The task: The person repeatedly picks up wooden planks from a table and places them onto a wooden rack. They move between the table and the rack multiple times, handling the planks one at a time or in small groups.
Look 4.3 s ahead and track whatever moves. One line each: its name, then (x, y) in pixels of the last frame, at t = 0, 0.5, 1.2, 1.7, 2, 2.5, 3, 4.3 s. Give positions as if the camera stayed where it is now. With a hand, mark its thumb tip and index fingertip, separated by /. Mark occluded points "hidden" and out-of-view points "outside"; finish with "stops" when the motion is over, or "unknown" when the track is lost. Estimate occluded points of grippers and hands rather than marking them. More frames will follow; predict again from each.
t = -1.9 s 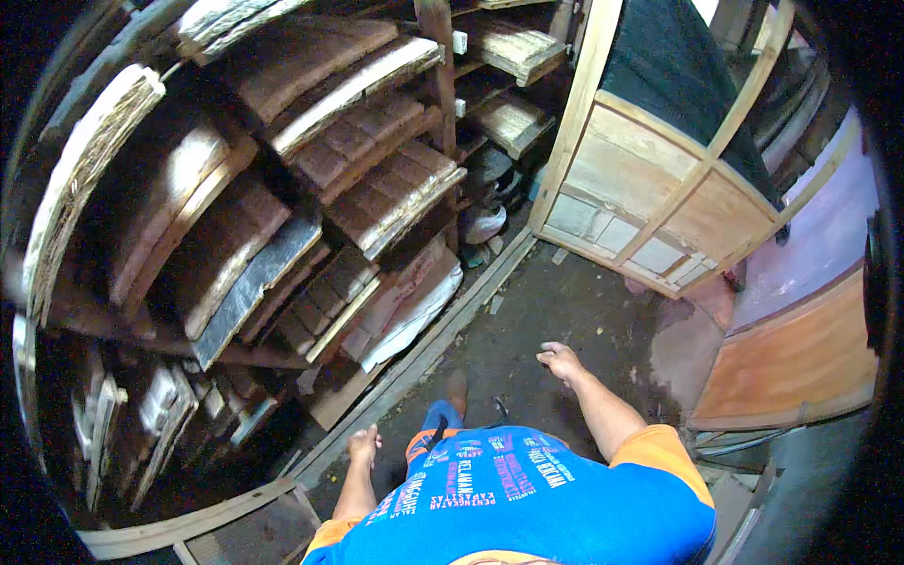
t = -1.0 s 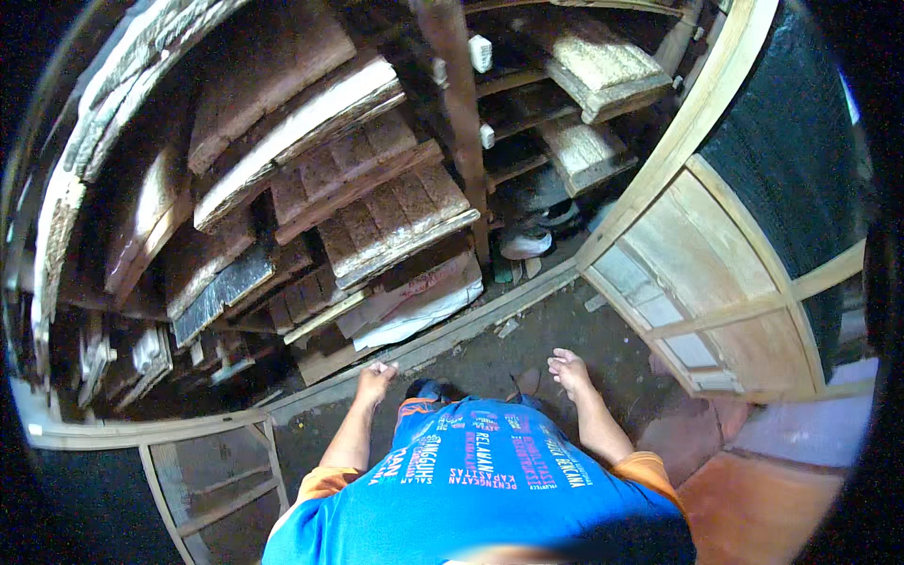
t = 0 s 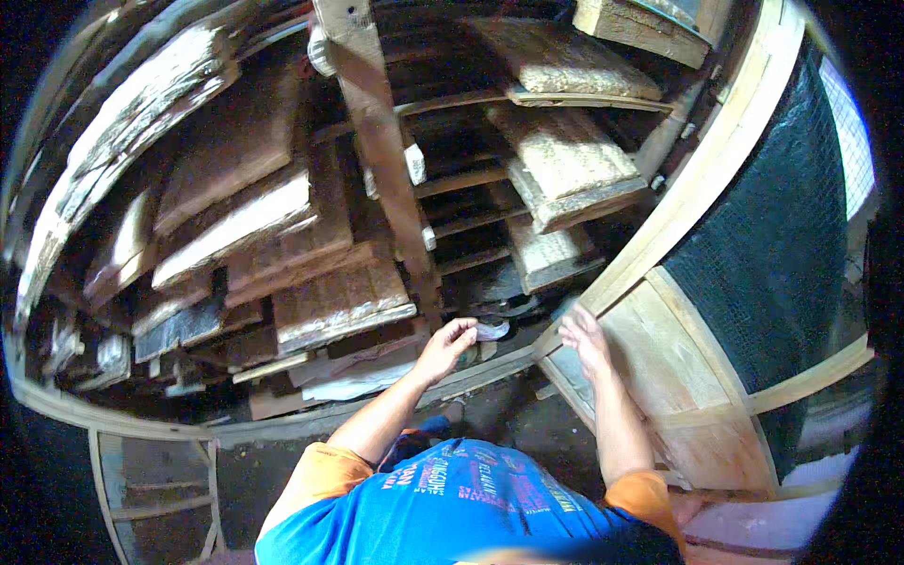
left hand: (473, 333)/(476, 322) (533, 248)/(507, 224) (550, 227)/(518, 194) (542, 228)/(513, 196) (547, 223)/(508, 192) (543, 221)/(504, 191) (546, 221)/(506, 191) (470, 336)/(450, 333)
right hand: (568, 319)/(575, 305) (589, 212)/(598, 215) (565, 212)/(585, 218) (561, 212)/(590, 217) (585, 203)/(604, 211) (583, 202)/(604, 219) (584, 201)/(606, 213) (546, 280)/(547, 281)

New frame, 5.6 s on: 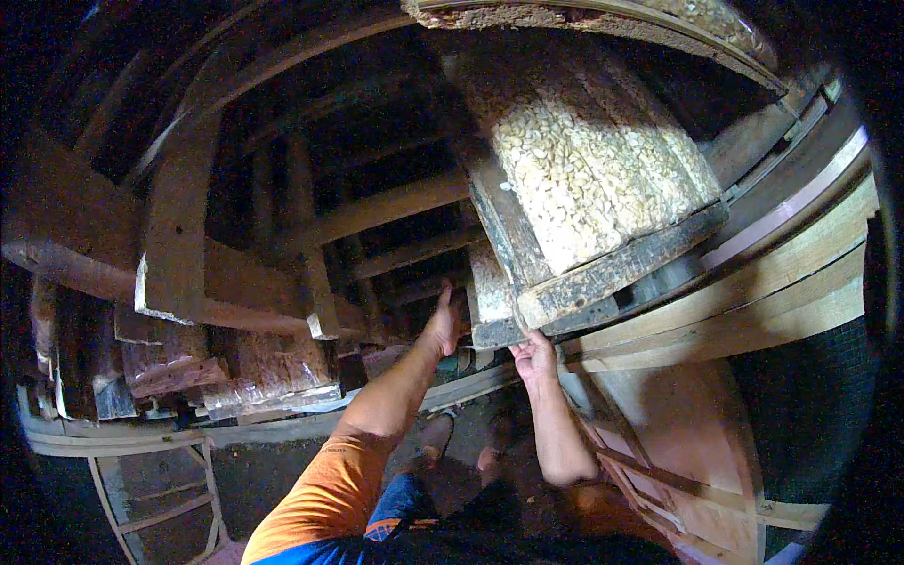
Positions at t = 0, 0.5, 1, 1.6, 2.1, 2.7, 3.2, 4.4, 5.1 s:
wooden board with short tempeh packs: (494, 297) (492, 308) (490, 311) (477, 312) (489, 309) (502, 324) (517, 347) (540, 424) (510, 385)
left hand: (448, 283)/(472, 290) (431, 278)/(482, 286) (427, 264)/(485, 274) (425, 267)/(472, 270) (413, 284)/(458, 278) (410, 297)/(454, 294) (425, 348)/(480, 346) (476, 460)/(528, 461) (434, 381)/(487, 393)
right hand: (526, 324)/(528, 327) (520, 360)/(526, 365) (511, 369)/(510, 368) (501, 376)/(508, 360) (513, 383)/(508, 376) (510, 437)/(497, 439) (539, 493)/(526, 491) (558, 550)/(550, 544) (529, 523)/(519, 516)

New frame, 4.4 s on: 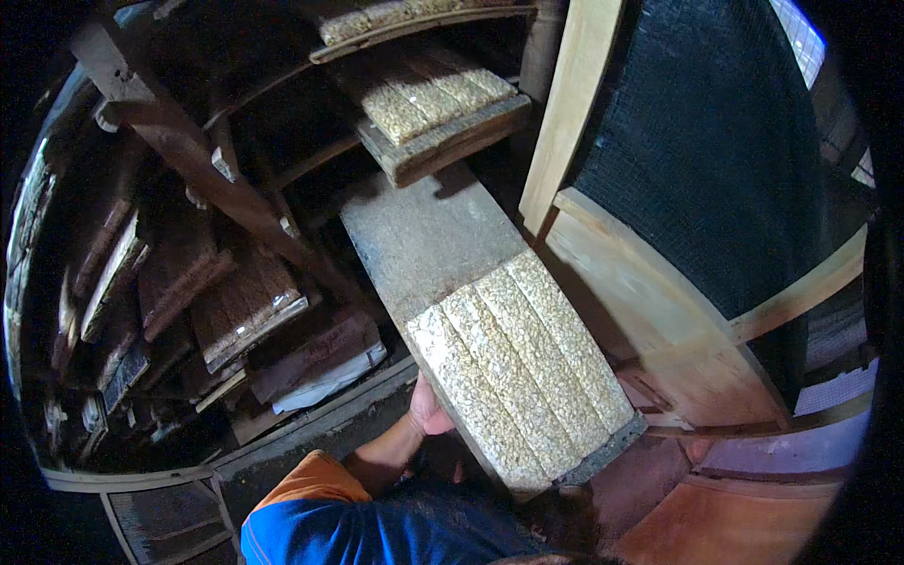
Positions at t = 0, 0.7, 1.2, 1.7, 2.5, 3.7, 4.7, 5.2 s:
wooden board with short tempeh packs: (480, 318) (421, 266) (409, 257) (392, 234) (371, 206) (432, 201) (450, 193) (457, 191)
left hand: (426, 353)/(479, 354) (382, 294)/(427, 298) (375, 273)/(414, 277) (349, 287)/(394, 293) (329, 261)/(361, 267) (370, 218)/(384, 226) (403, 201)/(409, 208) (411, 196)/(417, 203)
right hand: (565, 479)/(555, 476) (512, 438)/(501, 434) (481, 427)/(471, 422) (445, 382)/(442, 373) (415, 305)/(419, 299) (443, 237)/(449, 233) (480, 211)/(483, 208) (486, 216)/(497, 209)

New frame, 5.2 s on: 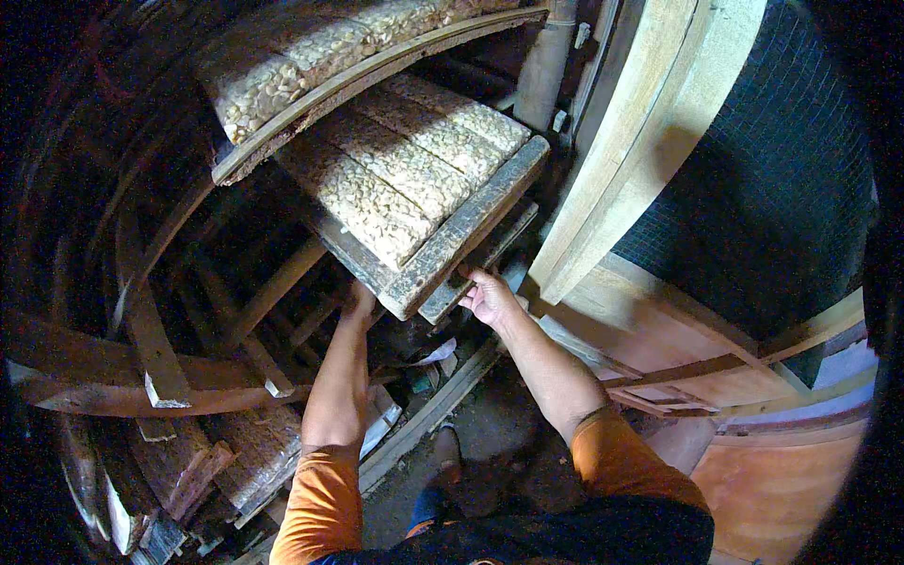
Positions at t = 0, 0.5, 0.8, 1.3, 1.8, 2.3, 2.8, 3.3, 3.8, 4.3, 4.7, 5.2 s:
wooden board with short tempeh packs: (455, 290) (464, 282) (465, 275) (469, 271) (479, 283) stops
thick-edged wooden board with long tempeh packs: (410, 177) (410, 177) (410, 177) (410, 177) (410, 177) (417, 160) (418, 161) (430, 151) (435, 147) (437, 156) stops
left hand: (367, 259)/(371, 258) (377, 245)/(382, 245) (379, 243)/(385, 243) (378, 243)/(384, 243) (371, 272)/(367, 261) (300, 223)/(292, 218) (311, 209)/(315, 229) (322, 187)/(325, 205) (328, 195)/(332, 202) (437, 443)/(420, 417) (456, 337)/(417, 298) (467, 330)/(434, 318)
right hand: (465, 270)/(470, 253) (479, 254)/(474, 249) (481, 256)/(478, 247) (478, 258)/(474, 251) (494, 265)/(527, 251) (459, 232)/(475, 197) (446, 239)/(475, 217) (462, 214)/(476, 190) (484, 203)/(502, 193) (566, 450)/(568, 433) (606, 465)/(600, 465) (621, 463)/(613, 461)

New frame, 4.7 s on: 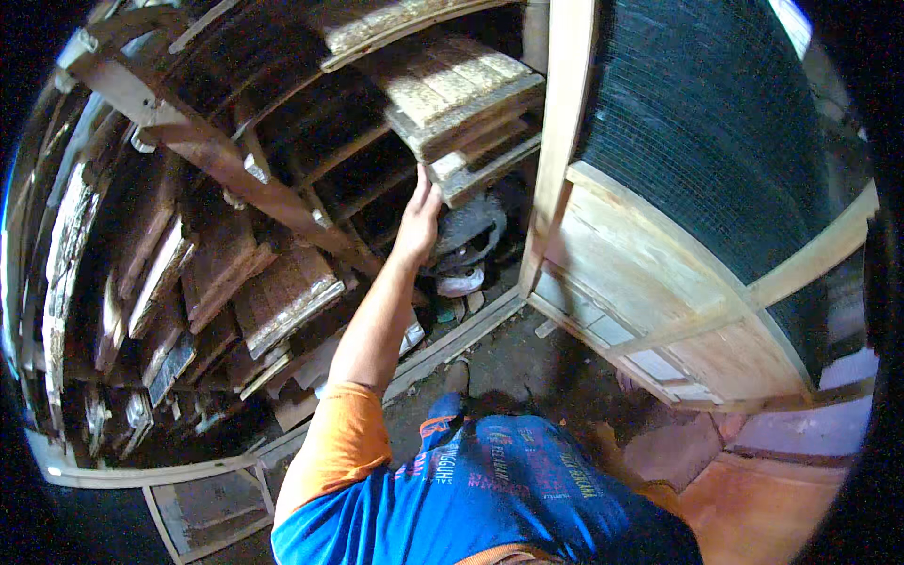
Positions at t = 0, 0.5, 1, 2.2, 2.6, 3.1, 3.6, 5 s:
left hand: (438, 186)/(422, 169) (467, 226)/(447, 222) (455, 205)/(457, 215) (526, 353)/(519, 358) (596, 376)/(580, 378) (626, 383)/(619, 377) (611, 407)/(602, 402) (704, 391)/(694, 396)
right hand: (588, 423)/(583, 424) (603, 422)/(597, 421) (567, 449)/(568, 446) (543, 516)/(539, 517) (523, 541)/(522, 536) (608, 529)/(604, 531) (595, 547)/(591, 548) (732, 457)/(726, 458)

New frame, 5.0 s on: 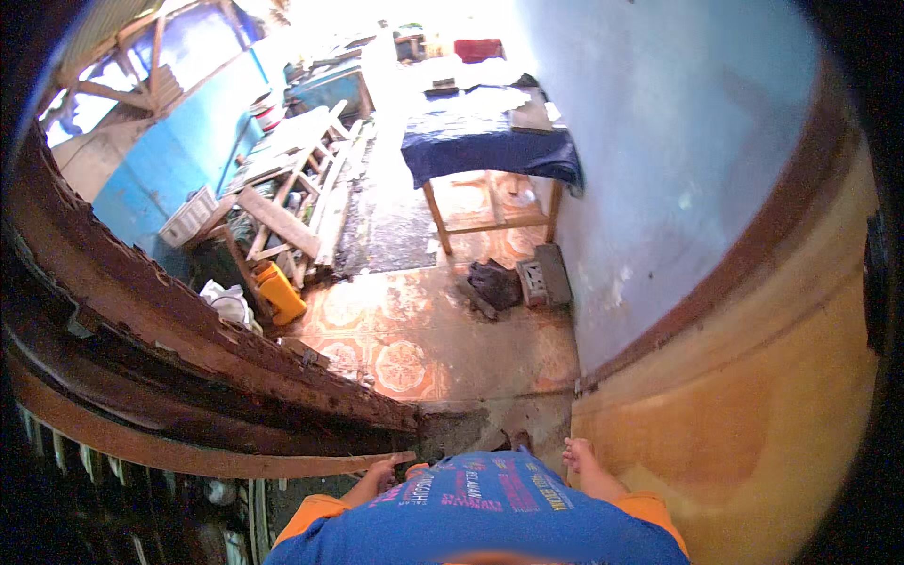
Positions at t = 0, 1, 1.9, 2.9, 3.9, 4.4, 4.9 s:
left hand: (395, 454)/(401, 460) (402, 366)/(406, 373) (352, 301)/(354, 317) (315, 264)/(323, 269) (315, 221)/(322, 227) (321, 213)/(325, 224) (309, 181)/(313, 192)
right hand: (567, 438)/(569, 438) (536, 311)/(541, 312) (452, 233)/(458, 236) (378, 186)/(384, 189) (389, 165)/(395, 169) (386, 161)/(391, 164) (353, 132)/(354, 133)

